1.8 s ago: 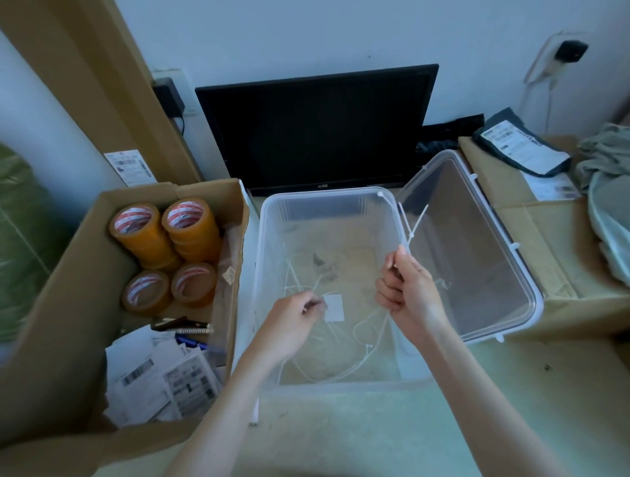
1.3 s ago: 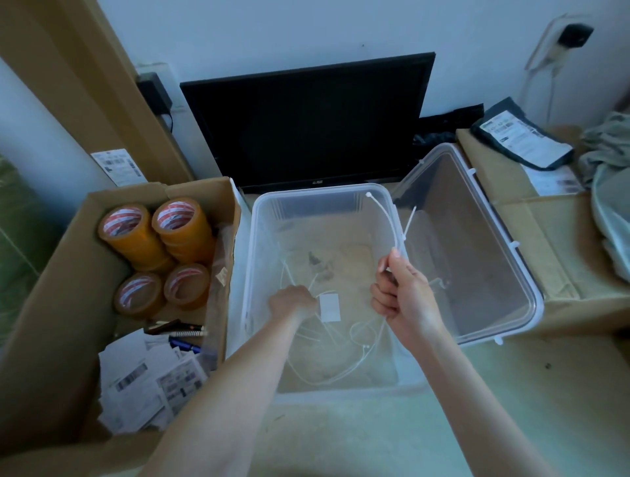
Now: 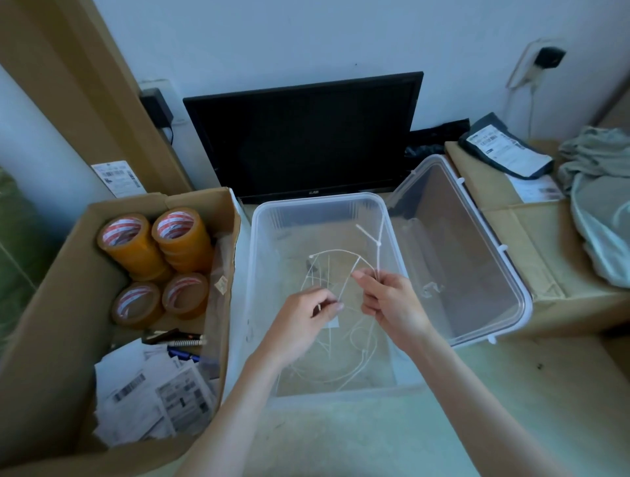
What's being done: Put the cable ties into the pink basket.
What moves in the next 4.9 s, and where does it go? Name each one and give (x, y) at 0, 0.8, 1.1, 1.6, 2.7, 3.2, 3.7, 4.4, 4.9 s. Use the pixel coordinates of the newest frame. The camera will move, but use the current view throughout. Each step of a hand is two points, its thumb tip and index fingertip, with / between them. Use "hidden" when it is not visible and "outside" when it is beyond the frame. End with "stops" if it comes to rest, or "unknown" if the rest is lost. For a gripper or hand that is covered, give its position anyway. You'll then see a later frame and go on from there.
bunch of white cable ties: (377, 273) (388, 261) (378, 269) (396, 260) (396, 263) (397, 263) (395, 267) (387, 270) (403, 268)
left hand: (343, 305)/(339, 312) (320, 289)/(325, 305) (330, 300)/(333, 313) (340, 326)/(338, 341) (302, 308)/(301, 305) (301, 260)/(307, 266) (327, 289)/(341, 293) (349, 314)/(344, 321) (303, 312)/(307, 307)
right hand: (353, 274)/(362, 281) (371, 260)/(379, 271) (364, 264)/(367, 281) (385, 255)/(387, 279) (385, 259)/(392, 282) (384, 258)/(391, 282) (379, 261)/(389, 278) (383, 257)/(375, 282) (376, 263)/(395, 270)

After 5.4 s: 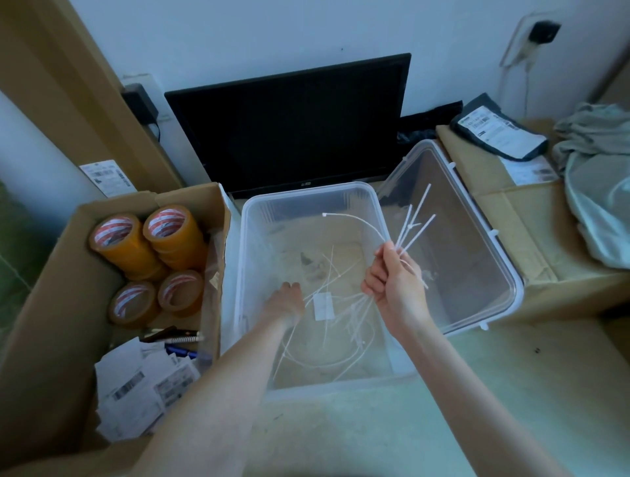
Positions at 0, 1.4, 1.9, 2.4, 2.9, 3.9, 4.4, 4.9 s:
bunch of white cable ties: (397, 252) (376, 265) (382, 261) (394, 253) (389, 257) (386, 262) (387, 260) (391, 258)
left hand: (297, 300)/(293, 292) (323, 305)/(323, 310) (322, 317)/(323, 318) (295, 309)/(294, 302) (294, 321)/(294, 313) (315, 282)/(320, 280) (333, 304)/(331, 302) (306, 294)/(310, 291)
right hand: (387, 243)/(379, 257) (346, 258)/(369, 269) (373, 251)/(372, 269) (386, 246)/(382, 264) (379, 252)/(376, 270) (360, 259)/(367, 267) (375, 254)/(371, 271) (378, 250)/(389, 276)

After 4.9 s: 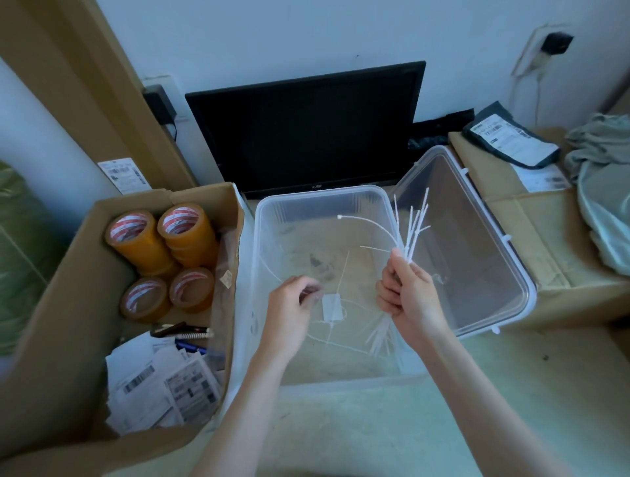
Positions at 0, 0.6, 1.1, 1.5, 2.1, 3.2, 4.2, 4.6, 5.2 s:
bunch of white cable ties: (405, 260) (383, 272) (382, 270) (393, 266) (396, 266) (415, 237) (419, 234) (365, 235) (343, 259)
left hand: (318, 293)/(322, 290) (328, 290)/(329, 289) (302, 288)/(311, 282) (323, 279)/(337, 269) (319, 315)/(323, 312) (279, 275)/(306, 261) (287, 250)/(296, 237) (304, 245)/(310, 235) (303, 222)/(311, 217)
right hand: (391, 252)/(403, 277) (363, 264)/(355, 287) (364, 271)/(363, 285) (373, 265)/(371, 277) (377, 263)/(373, 275) (399, 230)/(390, 245) (400, 228)/(390, 243) (346, 226)/(325, 249) (332, 262)/(339, 277)

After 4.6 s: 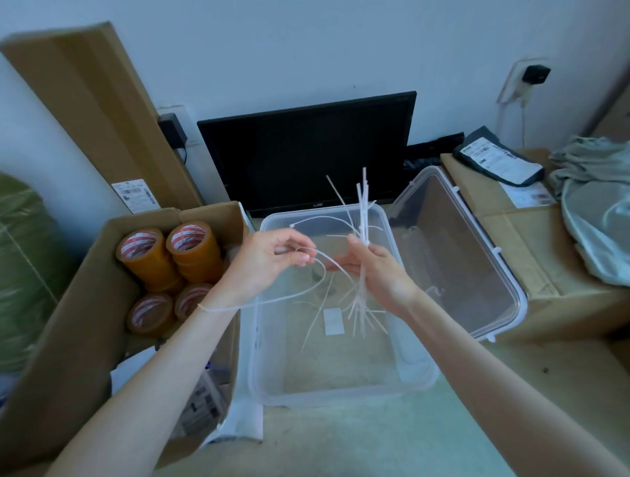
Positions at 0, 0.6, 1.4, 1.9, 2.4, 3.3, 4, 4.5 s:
bunch of white cable ties: (363, 248) (344, 271) (396, 258) (396, 261) (397, 273) (367, 283) (339, 297) (380, 344)
left hand: (306, 257)/(312, 248) (306, 237)/(313, 232) (321, 305)/(309, 297) (322, 290)/(314, 292) (326, 277)/(330, 278) (326, 287)/(331, 247) (327, 305)/(325, 315) (374, 356)/(359, 371)
right hand: (346, 240)/(326, 262) (333, 273)/(339, 288) (385, 264)/(396, 273) (385, 262)/(382, 269) (378, 269)/(383, 276) (357, 288)/(363, 302) (351, 303)/(359, 319) (391, 346)/(411, 370)

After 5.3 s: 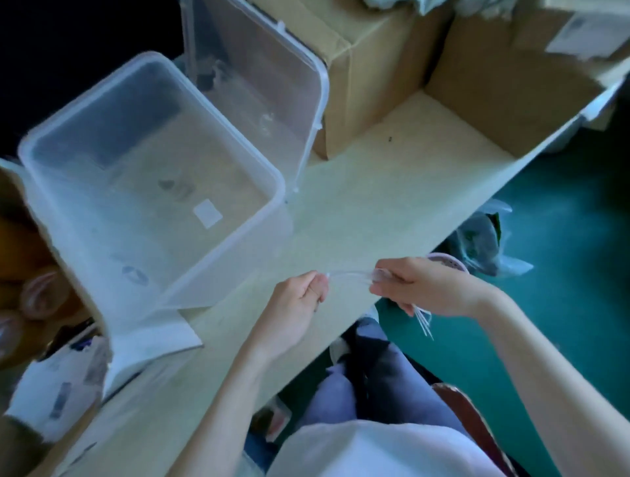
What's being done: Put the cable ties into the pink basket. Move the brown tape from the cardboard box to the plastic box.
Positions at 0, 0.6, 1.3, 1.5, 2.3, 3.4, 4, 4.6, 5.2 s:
bunch of white cable ties: (359, 275) (483, 294) (474, 287) (464, 287) (453, 285) (450, 292) stops
left hand: (326, 273)/(316, 301) (453, 281)/(451, 300) (461, 269)/(450, 274) (453, 269)/(450, 270) (451, 266)/(448, 265) (440, 275)/(445, 277) (492, 263)/(510, 267) (435, 179)/(455, 179) (211, 231)/(225, 224)
right hand: (370, 287)/(394, 294) (500, 310)/(496, 320) (478, 302)/(479, 306) (458, 300)/(461, 300) (450, 290)/(449, 291) (470, 310)/(464, 305) (556, 286)/(553, 281) (507, 179)/(501, 176) (293, 187)/(279, 187)

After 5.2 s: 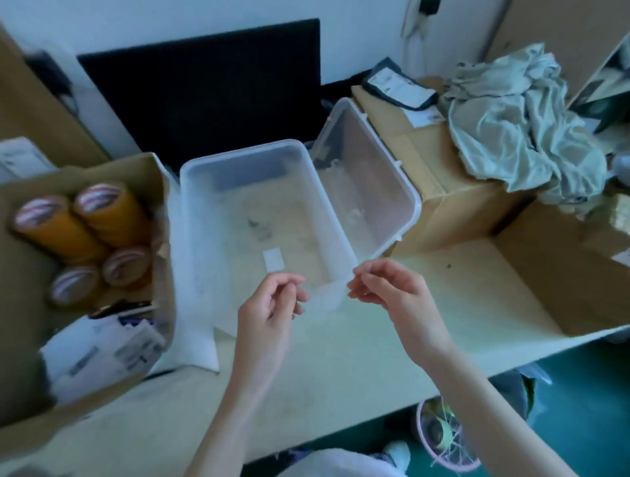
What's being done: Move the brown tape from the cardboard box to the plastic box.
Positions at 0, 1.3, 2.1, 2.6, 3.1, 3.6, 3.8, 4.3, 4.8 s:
brown tape roll: (100, 200) (83, 190) (87, 158) (153, 179) (227, 214) (237, 226) (234, 225) (204, 211) (204, 211)
left hand: (290, 286)/(305, 286) (107, 213)/(101, 200) (104, 194)/(109, 184) (149, 219)/(156, 199) (139, 217)/(142, 200) (143, 225)/(146, 210) (147, 225)/(151, 211) (110, 216)/(103, 201) (112, 233)/(119, 219)
right hand: (363, 279)/(355, 276) (170, 184)/(152, 182) (158, 164)/(160, 163) (188, 180)/(185, 180) (245, 215)/(241, 219) (251, 228)/(252, 234) (253, 229)/(244, 225) (200, 183)/(187, 176) (192, 193)/(177, 187)

